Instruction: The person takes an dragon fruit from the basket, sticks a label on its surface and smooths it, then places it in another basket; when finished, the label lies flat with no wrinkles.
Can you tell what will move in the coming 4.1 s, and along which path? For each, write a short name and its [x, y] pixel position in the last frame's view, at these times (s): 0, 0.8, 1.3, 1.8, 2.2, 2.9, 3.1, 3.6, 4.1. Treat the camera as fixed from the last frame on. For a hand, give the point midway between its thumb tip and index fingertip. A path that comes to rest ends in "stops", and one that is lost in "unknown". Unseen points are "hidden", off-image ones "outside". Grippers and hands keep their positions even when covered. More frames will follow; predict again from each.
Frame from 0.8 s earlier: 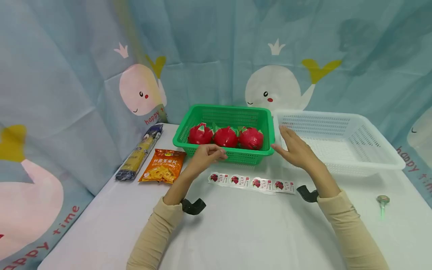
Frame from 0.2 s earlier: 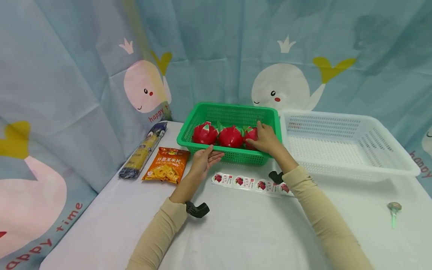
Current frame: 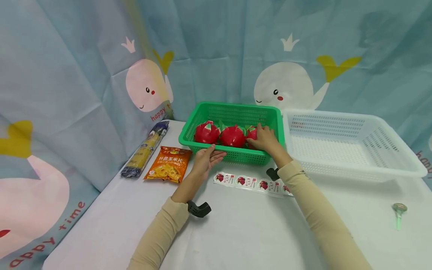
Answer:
red dragon fruit: [254, 138] [256, 138] [263, 124] [272, 191] [264, 202] stops
white label backing strip: [257, 184] [257, 184] [257, 184] [257, 184] [257, 184] [257, 184] [257, 178] [261, 178] [263, 178]
dragon fruit sticker label: [224, 178] [224, 178] [224, 178] [224, 178] [224, 178] [224, 178] [224, 178] [228, 172] [236, 174]
dragon fruit sticker label: [246, 181] [246, 181] [246, 181] [246, 181] [246, 181] [246, 181] [246, 181] [248, 179] [258, 179]
left hand: [211, 147] [212, 147] [211, 147] [210, 145] [210, 145] [210, 145] [210, 144] [215, 149] [221, 163]
right hand: [250, 131] [248, 129] [260, 111] [262, 182] [252, 199] [278, 180] [276, 183] [279, 188] [291, 189]

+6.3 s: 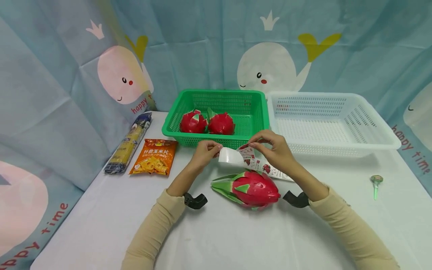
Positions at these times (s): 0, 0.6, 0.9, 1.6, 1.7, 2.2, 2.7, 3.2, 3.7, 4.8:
dragon fruit sticker label: [246, 151] [253, 155] [253, 159] [257, 165] [260, 171] [267, 188] [264, 188] [266, 188] [264, 186] [259, 180]
dragon fruit sticker label: [252, 162] [242, 163] stops
left hand: [217, 147] [235, 147] [245, 149] [245, 161] [247, 167] [253, 190] [249, 191] [256, 189] [253, 190] [251, 181]
right hand: [246, 146] [250, 149] [250, 150] [264, 163] [266, 168] [269, 181] [265, 181] [266, 181] [267, 184] [263, 184]

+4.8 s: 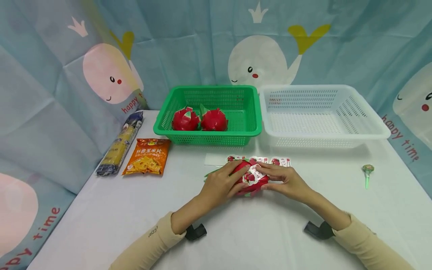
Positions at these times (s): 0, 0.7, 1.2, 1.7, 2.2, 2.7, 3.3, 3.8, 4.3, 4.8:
red dragon fruit: [248, 177] [247, 179] [243, 181] [244, 181] [246, 181] [271, 153] [330, 110] [339, 121] stops
dragon fruit sticker label: [252, 175] [253, 178] [251, 180] [250, 178] [253, 177] [283, 150] [339, 105] [341, 120] [337, 123] [343, 124]
left hand: [244, 178] [237, 180] [202, 141] [191, 135] stops
right hand: [257, 180] [254, 181] [237, 178] [231, 179] [236, 177] [265, 146] [334, 96] [340, 111] [336, 114] [297, 102]

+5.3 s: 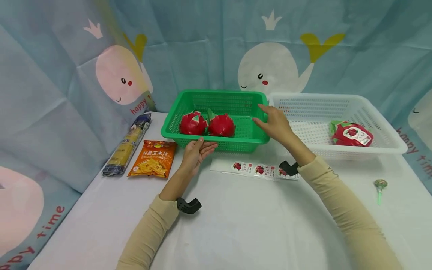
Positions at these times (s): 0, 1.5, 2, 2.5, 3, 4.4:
red dragon fruit: [221, 126] [227, 125] [239, 115] [264, 169] [256, 204] [257, 203]
right hand: [252, 112] [223, 117] [237, 106] [263, 163] [251, 202] [274, 175]

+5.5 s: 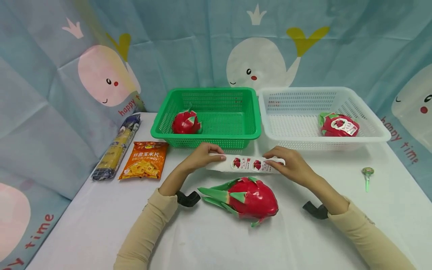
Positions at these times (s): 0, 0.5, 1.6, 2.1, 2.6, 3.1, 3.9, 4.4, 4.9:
dragon fruit sticker label: [241, 163] [249, 163] [258, 156] [254, 161] [253, 157] [265, 188] [265, 195] stops
left hand: [221, 160] [229, 157] [217, 160] [244, 154] [243, 153] [250, 183] [251, 195] [256, 199] [254, 200]
right hand: [262, 162] [244, 157] [256, 150] [251, 155] [261, 153] [271, 180] [267, 185] [264, 191] [266, 191]

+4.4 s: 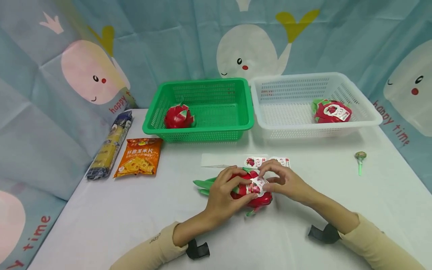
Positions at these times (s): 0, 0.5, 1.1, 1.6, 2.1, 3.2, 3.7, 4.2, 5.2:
dragon fruit sticker label: [257, 187] [257, 186] [252, 178] [253, 180] [252, 179] [253, 179] [252, 180] [256, 191] [255, 186]
left hand: [250, 191] [248, 192] [243, 182] [244, 183] [241, 184] [243, 184] [244, 182] [224, 162] [179, 135]
right hand: [258, 183] [261, 182] [257, 183] [255, 184] [257, 183] [257, 184] [258, 185] [241, 187] [233, 188]

